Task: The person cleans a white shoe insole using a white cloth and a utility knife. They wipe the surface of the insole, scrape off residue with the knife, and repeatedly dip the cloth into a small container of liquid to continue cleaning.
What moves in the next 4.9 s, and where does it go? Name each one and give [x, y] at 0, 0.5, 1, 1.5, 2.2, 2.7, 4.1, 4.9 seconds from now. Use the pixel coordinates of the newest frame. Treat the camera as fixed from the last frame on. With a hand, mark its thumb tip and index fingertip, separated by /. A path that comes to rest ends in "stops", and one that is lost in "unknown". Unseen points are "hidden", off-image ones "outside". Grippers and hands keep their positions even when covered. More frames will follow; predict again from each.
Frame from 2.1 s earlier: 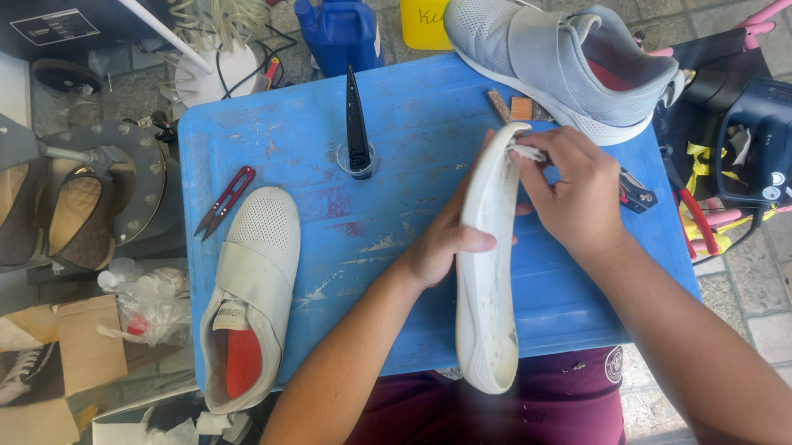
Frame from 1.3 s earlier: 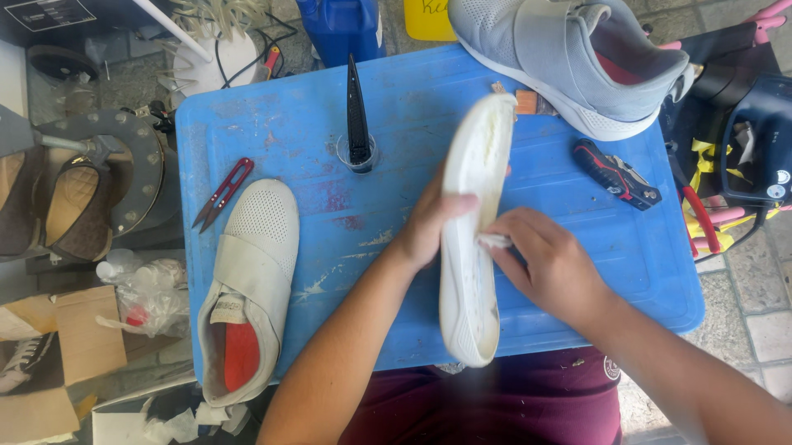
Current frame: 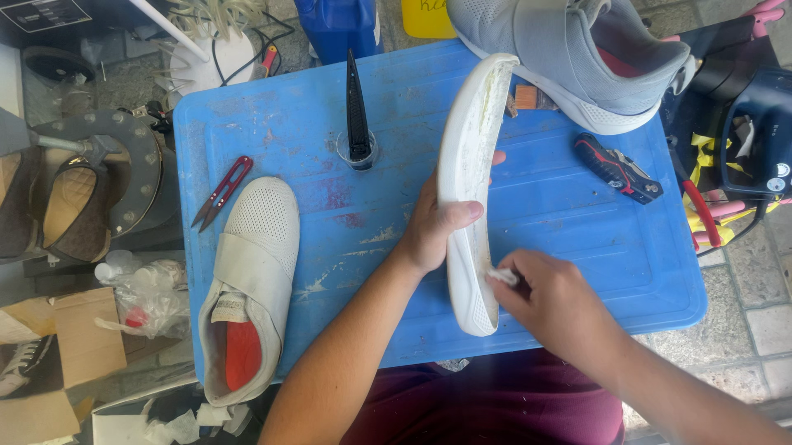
small white cloth: [504, 276] [500, 224] [498, 254] [491, 264] [493, 231] [498, 213] [495, 227] [497, 227]
left hand: [473, 211]/[486, 140] [476, 212]/[494, 147] [473, 213]/[488, 138] [469, 202]/[486, 139] [468, 197]/[493, 147] [475, 198]/[504, 155] [470, 198]/[498, 155] [464, 200]/[487, 172]
right hand: [493, 283]/[501, 273] [491, 233]/[501, 223] [496, 262]/[506, 256] [505, 275]/[490, 253] [492, 245]/[491, 227] [496, 224]/[497, 208] [495, 240]/[494, 222] [499, 235]/[497, 217]

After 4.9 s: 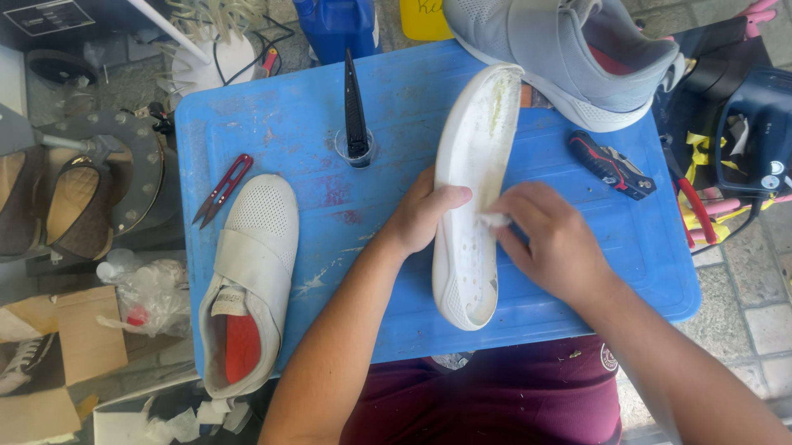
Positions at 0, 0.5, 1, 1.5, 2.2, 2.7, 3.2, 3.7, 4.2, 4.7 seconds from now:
white shoe sole: [475, 198] [473, 191] [471, 197] [482, 213] [479, 222] [479, 222] [481, 218] [471, 231] [473, 228] [478, 228]
small white cloth: [495, 219] [537, 167] [547, 157] [536, 162] [501, 222] [444, 222] [471, 164] [444, 162] stops
slim red and black utility knife: hidden hidden hidden hidden hidden hidden [660, 174] [660, 174] [660, 174] [678, 164]
left hand: [462, 193]/[486, 167] [452, 184]/[442, 118] [484, 255]/[495, 205] [517, 261]/[509, 200] [504, 249]/[502, 205] [452, 227]/[447, 213] [475, 167]/[469, 151] [452, 175]/[435, 138] [451, 166]/[431, 125] [447, 157]/[446, 119]
right hand: [497, 227]/[495, 209] [533, 169]/[535, 155] [545, 156]/[551, 143] [539, 160]/[540, 153] [509, 221]/[519, 201] [546, 172]/[550, 161] [681, 209]/[700, 201] [781, 261]/outside [660, 202]/[670, 192] [676, 187]/[688, 169]

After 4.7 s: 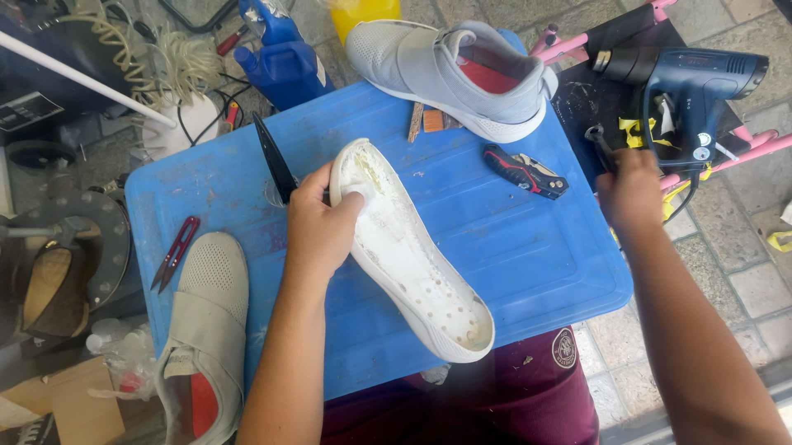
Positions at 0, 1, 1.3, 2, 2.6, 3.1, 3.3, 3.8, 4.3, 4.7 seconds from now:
white shoe sole: [403, 252] [335, 275] [330, 268] [332, 280] [332, 283] [333, 285] [335, 284] [329, 288] stops
small white cloth: [356, 193] [268, 245] hidden hidden hidden hidden hidden hidden hidden hidden
slim red and black utility knife: [608, 157] [461, 278] [459, 252] [448, 249] stops
left hand: [357, 193]/[352, 158] [258, 247]/[233, 191] [248, 224]/[232, 182] [243, 245]/[230, 210] [243, 247]/[231, 212] [245, 247]/[231, 210] [246, 247]/[234, 212] [258, 251]/[278, 251] [271, 250]/[283, 267] [267, 250]/[279, 262]
right hand: [610, 178]/[618, 160] [452, 296]/[440, 280] [432, 294]/[419, 281] [432, 294]/[407, 282] [438, 296]/[394, 288] [427, 300]/[396, 287] [431, 299]/[395, 287] [438, 300]/[400, 292] [434, 296]/[393, 283] [429, 299]/[392, 287]

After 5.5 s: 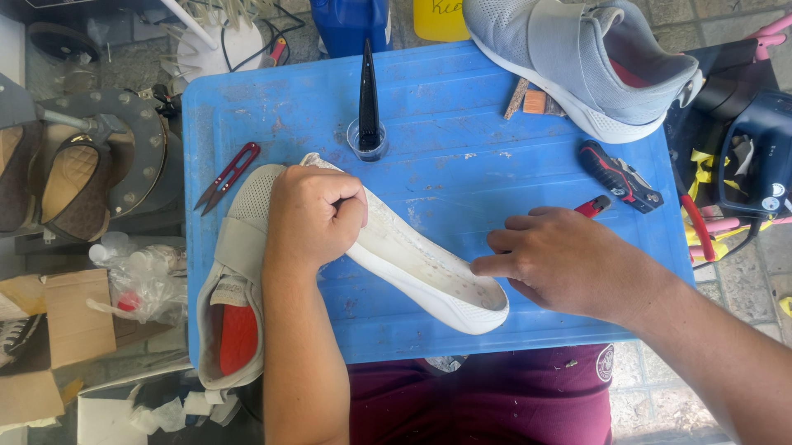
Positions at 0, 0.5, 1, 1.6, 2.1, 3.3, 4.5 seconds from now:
right hand: [516, 283]/[474, 270] [508, 280]/[477, 262] [509, 277]/[486, 264] [507, 280]/[501, 268] [504, 276]/[502, 263] [500, 281]/[493, 262] [508, 283]/[497, 264]

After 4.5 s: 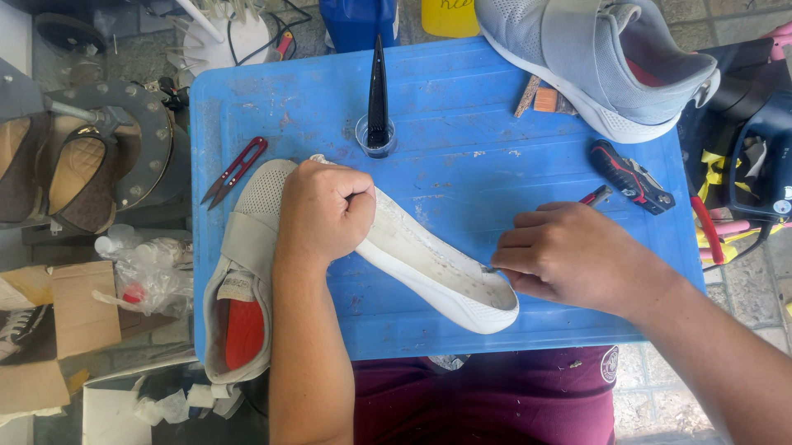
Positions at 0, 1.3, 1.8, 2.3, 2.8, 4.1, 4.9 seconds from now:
slim red and black utility knife: [548, 230] [517, 213] [518, 214] [527, 219] [521, 217] [530, 227] [539, 263]
left hand: [363, 190]/[366, 202] [361, 198]/[363, 208] [360, 197]/[363, 208] [362, 196]/[364, 207] [361, 195]/[364, 206] [364, 196]/[364, 206] [359, 226]/[330, 191]
right hand: [513, 285]/[502, 265] [518, 266]/[487, 264] [512, 262]/[480, 261] [517, 269]/[488, 267] [510, 266]/[483, 261] [521, 277]/[493, 274] [484, 316]/[488, 293]

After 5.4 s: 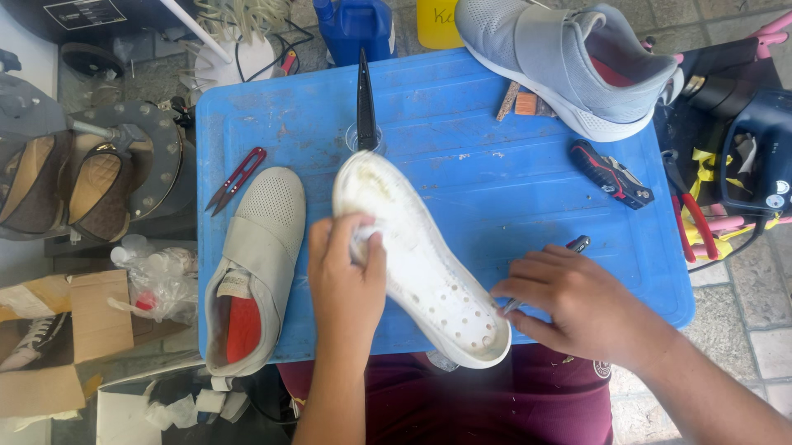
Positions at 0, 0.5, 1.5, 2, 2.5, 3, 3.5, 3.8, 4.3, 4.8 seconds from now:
white shoe sole: [416, 261] [460, 205] [469, 202] [469, 204] [470, 205] stops
small white cloth: [365, 237] [459, 132] [469, 130] stops
slim red and black utility knife: [544, 274] [562, 258] [559, 259] [558, 261] [554, 262] [540, 246] [545, 234] [548, 237] [565, 254] [559, 260]
left hand: [379, 239]/[369, 220] [449, 147]/[444, 97] [455, 142]/[449, 87] stops
right hand: [508, 318]/[498, 297] [518, 277]/[509, 260] [504, 278]/[503, 264] [504, 276]/[503, 263] [503, 286]/[498, 271] [541, 265]/[515, 232] [561, 259]/[531, 216] [553, 258]/[527, 220] [515, 279]/[507, 260] [499, 280]/[509, 271]

